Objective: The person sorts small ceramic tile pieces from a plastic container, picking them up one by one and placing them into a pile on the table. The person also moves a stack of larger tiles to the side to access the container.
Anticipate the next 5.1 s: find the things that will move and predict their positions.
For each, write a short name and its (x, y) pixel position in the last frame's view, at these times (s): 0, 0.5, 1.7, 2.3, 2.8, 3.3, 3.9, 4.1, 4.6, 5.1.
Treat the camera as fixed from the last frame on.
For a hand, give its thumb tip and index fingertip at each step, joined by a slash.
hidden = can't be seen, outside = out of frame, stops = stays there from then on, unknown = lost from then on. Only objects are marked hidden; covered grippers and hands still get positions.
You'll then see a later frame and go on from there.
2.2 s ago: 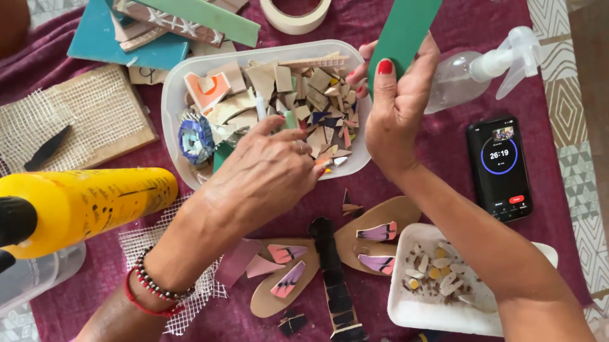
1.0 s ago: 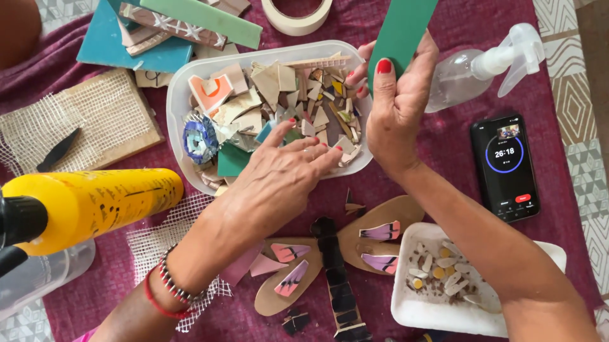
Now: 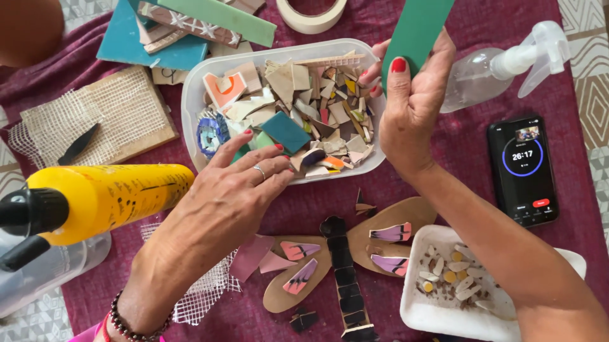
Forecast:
small teal tile piece: (285, 132) (319, 112) hidden (339, 78) stops
small green tile piece: (241, 152) (241, 152) (241, 152) hidden hidden (298, 151) hidden hidden hidden hidden
blue-teal tile shard: hidden hidden hidden hidden hidden (345, 119) (328, 123) (329, 127) (343, 127) (343, 127)
left hand: (266, 186)/(292, 173) (337, 203)/(325, 144) (367, 98)/(364, 100) (333, 137)/(342, 109) (284, 157)/(288, 155) (335, 99)/(331, 93) (325, 142)/(320, 132) (330, 151)/(324, 141) (310, 151)/(318, 144) (288, 126)/(295, 127)

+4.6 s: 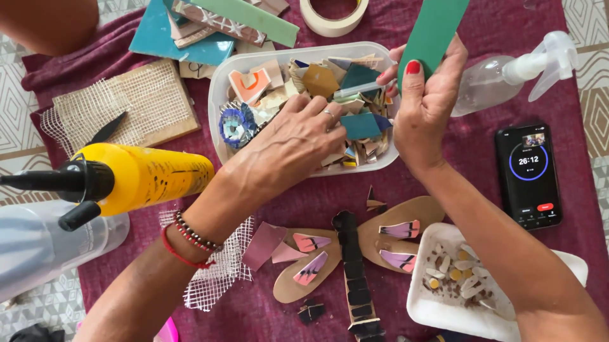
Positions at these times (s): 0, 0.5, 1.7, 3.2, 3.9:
left hand: (327, 147)/(335, 140) (308, 122)/(314, 123) (326, 150)/(323, 137) (344, 102)/(353, 97) (349, 96)/(349, 85)

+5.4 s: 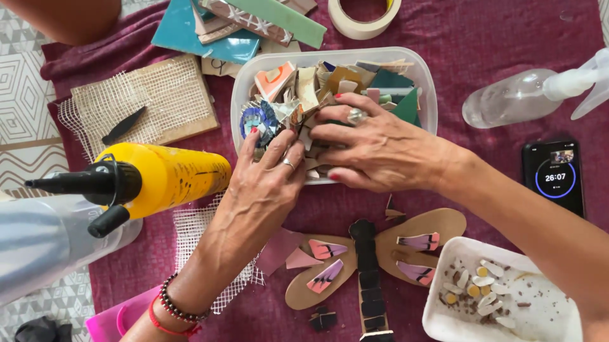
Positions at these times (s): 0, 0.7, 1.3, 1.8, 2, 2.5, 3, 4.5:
left hand: (295, 176)/(308, 159) (291, 182)/(302, 159) (284, 182)/(301, 158) (288, 191)/(302, 163) stops
right hand: (329, 174)/(322, 163) (331, 135)/(320, 131) (347, 183)/(340, 152) (363, 110)/(354, 97) (334, 107)/(321, 70) (332, 148)/(331, 141) (355, 149)/(338, 143) (344, 170)/(351, 150)

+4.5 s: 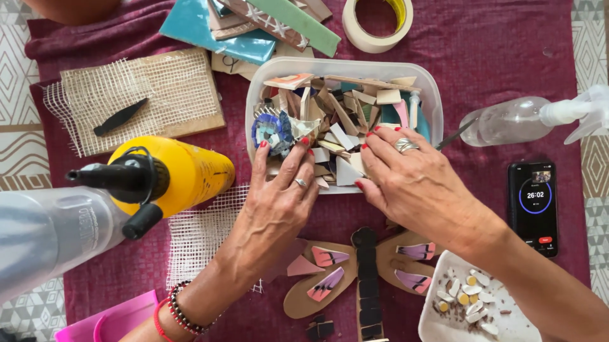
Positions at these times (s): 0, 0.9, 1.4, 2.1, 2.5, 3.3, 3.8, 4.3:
round blue mosaic on mesh: (272, 132) (272, 132) (272, 132) (272, 132) (275, 133) (314, 2) (321, 17) (321, 17)
left hand: (300, 199)/(315, 171) (299, 189)/(314, 168) (298, 190)/(313, 172) (300, 189)/(314, 168) (305, 187)/(322, 167) (304, 193)/(322, 173) (336, 194)/(311, 171) (340, 188)/(306, 161)
right hand: (358, 179)/(367, 160) (373, 156)/(371, 146) (346, 100)/(321, 94) (368, 106)/(345, 91) (292, 133)/(303, 131) (295, 45)/(301, 46) (330, 148)/(309, 141) (389, 132)/(378, 134)

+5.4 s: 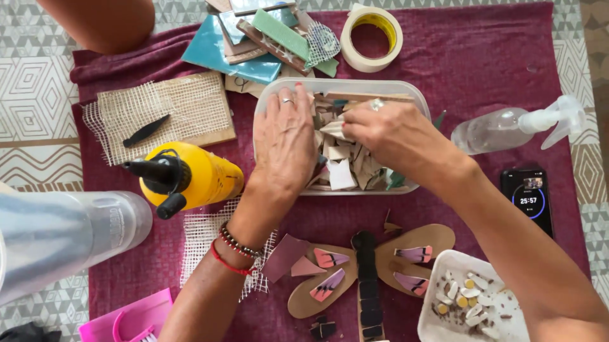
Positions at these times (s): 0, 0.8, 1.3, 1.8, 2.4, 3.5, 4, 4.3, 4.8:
orange and white patterned tile piece: hidden hidden (334, 153) hidden hidden (318, 138) stops
mauve tile shard: hidden hidden hidden hidden hidden (316, 166) (277, 249) stops
left hand: (307, 134)/(298, 91) (347, 182)/(342, 162) (351, 195)/(301, 147) (377, 206)/(331, 153) (349, 208)/(326, 166) (307, 171)/(311, 152) (330, 264)/(338, 244) (326, 229)/(338, 218) (316, 232)/(322, 216)
right hand: (356, 130)/(357, 138) (304, 130)/(290, 121) (336, 137)/(340, 127) (314, 131)/(316, 115) (286, 114)/(297, 117) (333, 173)/(329, 124) (336, 127)/(309, 127) (288, 183)/(270, 177) (325, 163)/(318, 156)

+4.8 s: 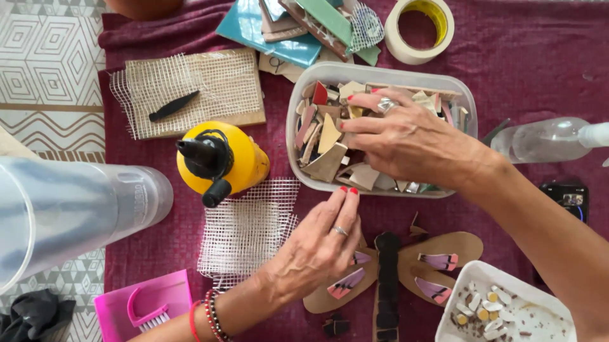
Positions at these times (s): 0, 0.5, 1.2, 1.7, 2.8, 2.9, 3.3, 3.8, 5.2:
small yellow tile shard: hidden hidden hidden hidden hidden hidden hidden (356, 108) (335, 137)
left hand: (349, 226)/(355, 209) (348, 231)/(351, 214) (350, 230)/(349, 217) (348, 230)/(352, 209) (349, 234)/(351, 214) (350, 238)/(350, 215) (360, 240)/(353, 214) (361, 234)/(355, 222) (369, 225)/(358, 217)
right hand: (361, 154)/(354, 145) (314, 171)/(307, 153) (359, 128)/(355, 140) (368, 119)/(349, 116) (348, 144)/(313, 145) (327, 139)/(302, 136) (334, 134)/(321, 138) (399, 169)/(390, 170) (363, 129)/(345, 119)

